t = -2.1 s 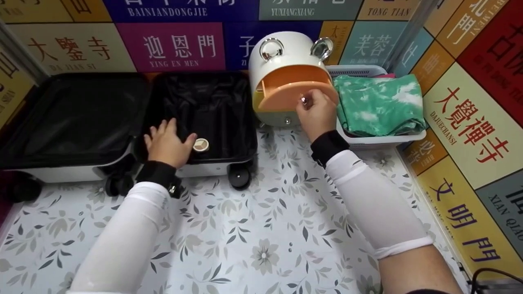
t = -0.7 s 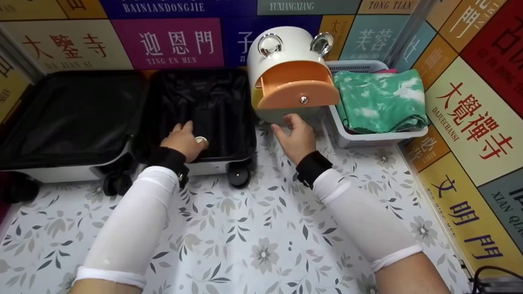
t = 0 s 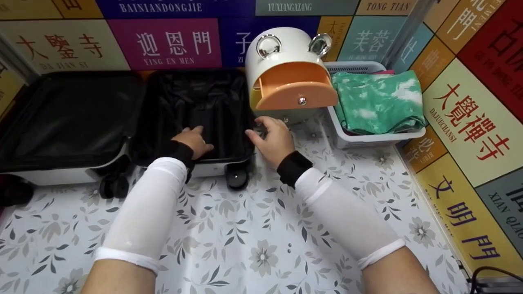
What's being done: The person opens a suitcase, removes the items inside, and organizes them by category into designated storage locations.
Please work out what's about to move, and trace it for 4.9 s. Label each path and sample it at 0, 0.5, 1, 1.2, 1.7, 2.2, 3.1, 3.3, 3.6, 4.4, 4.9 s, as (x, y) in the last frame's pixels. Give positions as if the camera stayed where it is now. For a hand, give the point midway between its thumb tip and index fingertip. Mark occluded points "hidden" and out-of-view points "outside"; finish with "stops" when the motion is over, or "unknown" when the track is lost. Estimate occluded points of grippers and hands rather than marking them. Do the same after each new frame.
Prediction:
small round cream jar: hidden hidden hidden hidden (224, 135) (238, 134) (268, 102) (280, 92) (292, 78) (299, 78) (301, 79)
left hand: (213, 133) (217, 145) unknown
right hand: (256, 122) (253, 123) (251, 125) (250, 126) (245, 130) (241, 135) (268, 100) (280, 89) (298, 69) (306, 67) (303, 75)

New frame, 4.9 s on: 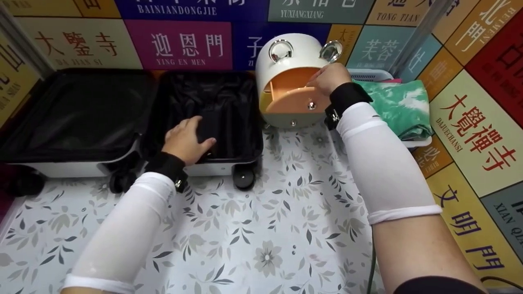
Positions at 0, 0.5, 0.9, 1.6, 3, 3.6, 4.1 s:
right hand: (313, 80) (319, 82) (319, 85) (317, 77) (311, 90) (312, 101) (312, 100)

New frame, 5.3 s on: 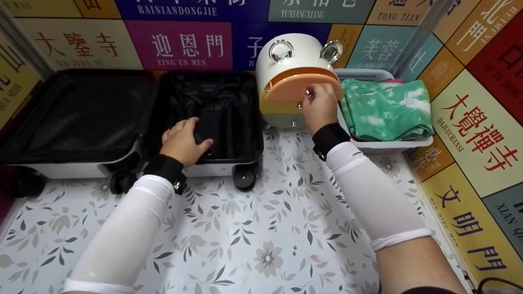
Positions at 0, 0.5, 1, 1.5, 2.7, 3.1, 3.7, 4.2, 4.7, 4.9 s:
yellow drawer: (286, 107) (286, 107) (286, 107) (286, 107) (286, 107) (294, 103) (294, 103) (295, 104) (298, 106) (299, 109)
right hand: (310, 89) (308, 86) (309, 85) (309, 84) (311, 93) (303, 103) (302, 103) (303, 103) (304, 106) (305, 109)

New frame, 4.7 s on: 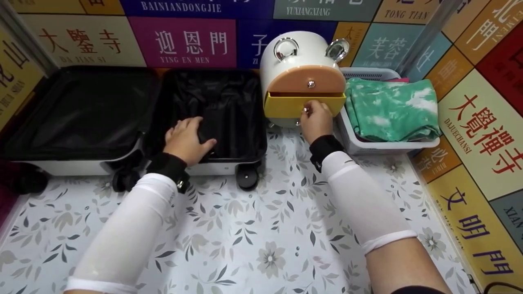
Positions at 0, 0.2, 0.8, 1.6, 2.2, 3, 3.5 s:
yellow drawer: (303, 105) (304, 108) (307, 113) (309, 117) stops
right hand: (309, 105) (309, 108) (311, 116) (313, 122) (314, 120) stops

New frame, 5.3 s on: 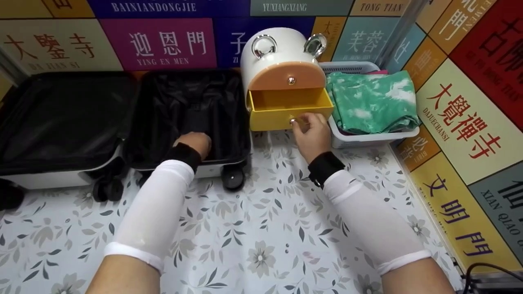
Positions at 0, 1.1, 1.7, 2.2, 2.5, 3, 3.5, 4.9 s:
black lipstick tube: hidden (207, 122) (241, 115) (246, 115) (266, 102) (290, 96) (297, 98) (301, 105)
left hand: (215, 139) (211, 123) (234, 120) (239, 115) (237, 113) (226, 116) (218, 118) unknown
right hand: (301, 117) (295, 116) (257, 110) (259, 109) (276, 100) (300, 94) (307, 95) (311, 98)

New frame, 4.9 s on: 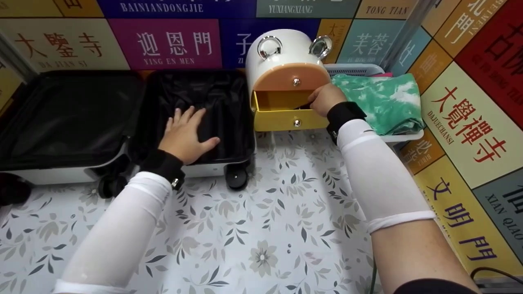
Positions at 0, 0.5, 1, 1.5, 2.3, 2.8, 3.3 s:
yellow drawer: (293, 114) (293, 114) (293, 114) (293, 114) (295, 114) (292, 108) (290, 103)
right hand: (315, 100) (315, 99) (319, 96) (303, 108) (299, 117) (297, 110) (295, 104)

